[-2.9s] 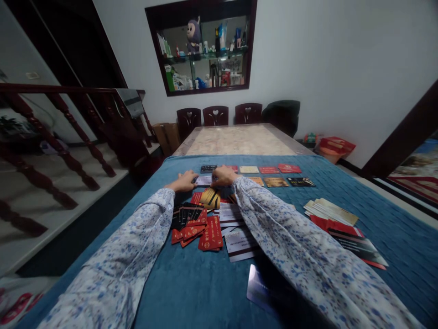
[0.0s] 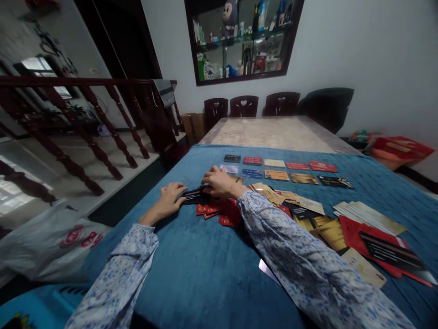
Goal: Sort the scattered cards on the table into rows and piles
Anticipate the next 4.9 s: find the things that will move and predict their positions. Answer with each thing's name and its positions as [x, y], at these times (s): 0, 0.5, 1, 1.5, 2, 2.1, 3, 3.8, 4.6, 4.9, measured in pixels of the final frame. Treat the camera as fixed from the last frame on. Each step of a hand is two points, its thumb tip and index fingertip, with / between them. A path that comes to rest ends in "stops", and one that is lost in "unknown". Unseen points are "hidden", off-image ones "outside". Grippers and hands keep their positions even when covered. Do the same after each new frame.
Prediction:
black card with light lettering: [194, 194] [193, 196] [194, 195] [196, 194] [196, 192] [196, 192] [195, 186] stops
left hand: [185, 197]/[190, 191] [187, 204]/[191, 198] [188, 206]/[191, 205] [184, 198]/[191, 197] [184, 193]/[190, 194] [184, 193]/[190, 193] [188, 194]/[193, 191] [186, 190]/[187, 184] stops
right hand: [203, 192]/[202, 187] [200, 205]/[202, 197] [200, 204]/[200, 196] [205, 197]/[202, 195] [207, 194]/[206, 195] [207, 194]/[206, 195] [204, 191]/[201, 191] [204, 182]/[201, 184] [209, 187]/[202, 178] [209, 190]/[202, 180]

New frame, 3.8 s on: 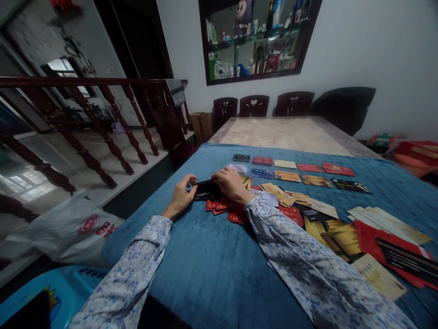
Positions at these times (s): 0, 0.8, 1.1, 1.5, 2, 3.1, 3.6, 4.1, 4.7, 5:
black card with light lettering: [205, 183] [206, 181] [206, 181] [206, 181] [207, 182] [224, 170] [232, 160] [237, 155] [241, 155] [241, 155]
left hand: [195, 186]/[197, 180] [196, 187]/[199, 179] [196, 185]/[199, 178] [198, 190]/[199, 175] [198, 191]/[201, 177] [214, 176]/[219, 169] [223, 167]/[226, 161] [228, 161]/[231, 157] [233, 160]/[235, 156] [233, 161]/[235, 157]
right hand: [214, 179]/[210, 180] [218, 184]/[212, 175] [218, 187]/[211, 177] [217, 188]/[213, 176] [217, 188]/[215, 179] [232, 177]/[233, 172] [239, 167]/[240, 163] [244, 161]/[245, 157] stops

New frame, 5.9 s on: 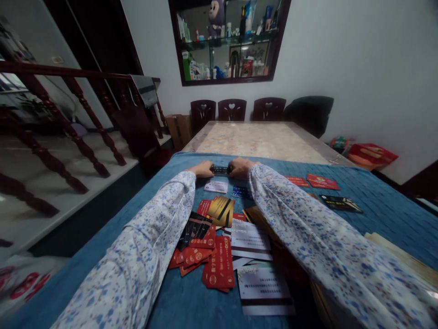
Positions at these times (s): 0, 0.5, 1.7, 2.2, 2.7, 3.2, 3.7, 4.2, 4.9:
black card with light lettering: hidden hidden [174, 224] [173, 226] [174, 224] [177, 221] [176, 216] [174, 216] [176, 210]
left hand: [211, 176]/[214, 171] [203, 175]/[205, 169] [168, 219]/[175, 214] [171, 247]/[180, 224] [166, 244]/[175, 226] [165, 229]/[174, 227] [164, 219]/[171, 219] [173, 223]/[173, 222] [164, 219]/[168, 213]

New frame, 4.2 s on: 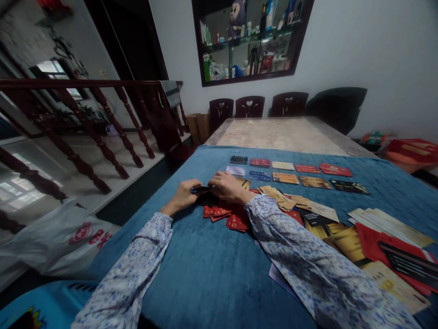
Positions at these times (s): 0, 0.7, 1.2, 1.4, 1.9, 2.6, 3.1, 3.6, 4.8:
black card with light lettering: [202, 189] [204, 185] [203, 185] [203, 184] [205, 184] [205, 184] [207, 185] [213, 183] [231, 168]
left hand: [203, 192]/[202, 192] [196, 189]/[199, 186] [195, 189]/[199, 184] [196, 190]/[199, 183] [196, 194]/[201, 181] [195, 193]/[200, 182] [197, 192]/[202, 184] [204, 188]/[209, 181] [223, 173]/[226, 168]
right hand: [210, 189]/[209, 189] [211, 186]/[207, 184] [216, 188]/[209, 181] [216, 187]/[209, 180] [215, 191]/[211, 181] [215, 192]/[214, 183] [215, 192]/[217, 186] [223, 188]/[224, 183] [240, 175]/[240, 171]

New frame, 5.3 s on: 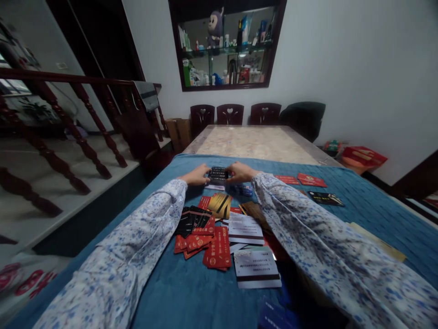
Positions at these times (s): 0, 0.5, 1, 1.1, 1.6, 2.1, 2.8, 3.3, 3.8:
left hand: [208, 180]/[213, 174] [211, 175]/[215, 169] [212, 174]/[215, 170] [212, 174]/[215, 170] [211, 174]/[213, 172] [210, 175]/[215, 173] [210, 176]/[215, 167] [209, 180]/[211, 176] [209, 194]/[210, 193]
right hand: [227, 182]/[227, 177] [227, 176]/[227, 171] [227, 175]/[227, 171] [227, 175]/[227, 172] [227, 175]/[227, 171] [226, 176]/[224, 171] [226, 175]/[222, 166] [226, 176]/[224, 177] [226, 195]/[219, 192]

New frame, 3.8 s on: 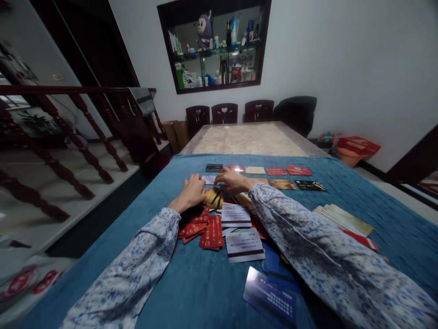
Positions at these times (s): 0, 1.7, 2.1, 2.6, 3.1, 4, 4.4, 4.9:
gold card with black stripe: [214, 197] [221, 197] [220, 194] [217, 190] [215, 189] [216, 187] [216, 185] [217, 183]
left hand: [204, 189]/[205, 189] [220, 200]/[219, 206] [213, 194]/[218, 199] [207, 190]/[214, 191] [205, 191]/[211, 186] [205, 195]/[212, 183] [206, 193]/[209, 180] [209, 192]/[212, 181]
right hand: [221, 189]/[214, 187] [230, 193]/[224, 193] [227, 187]/[224, 189] [225, 184]/[221, 185] [228, 188]/[222, 182] [230, 190]/[221, 179] [227, 190]/[221, 178] [229, 188]/[224, 180]

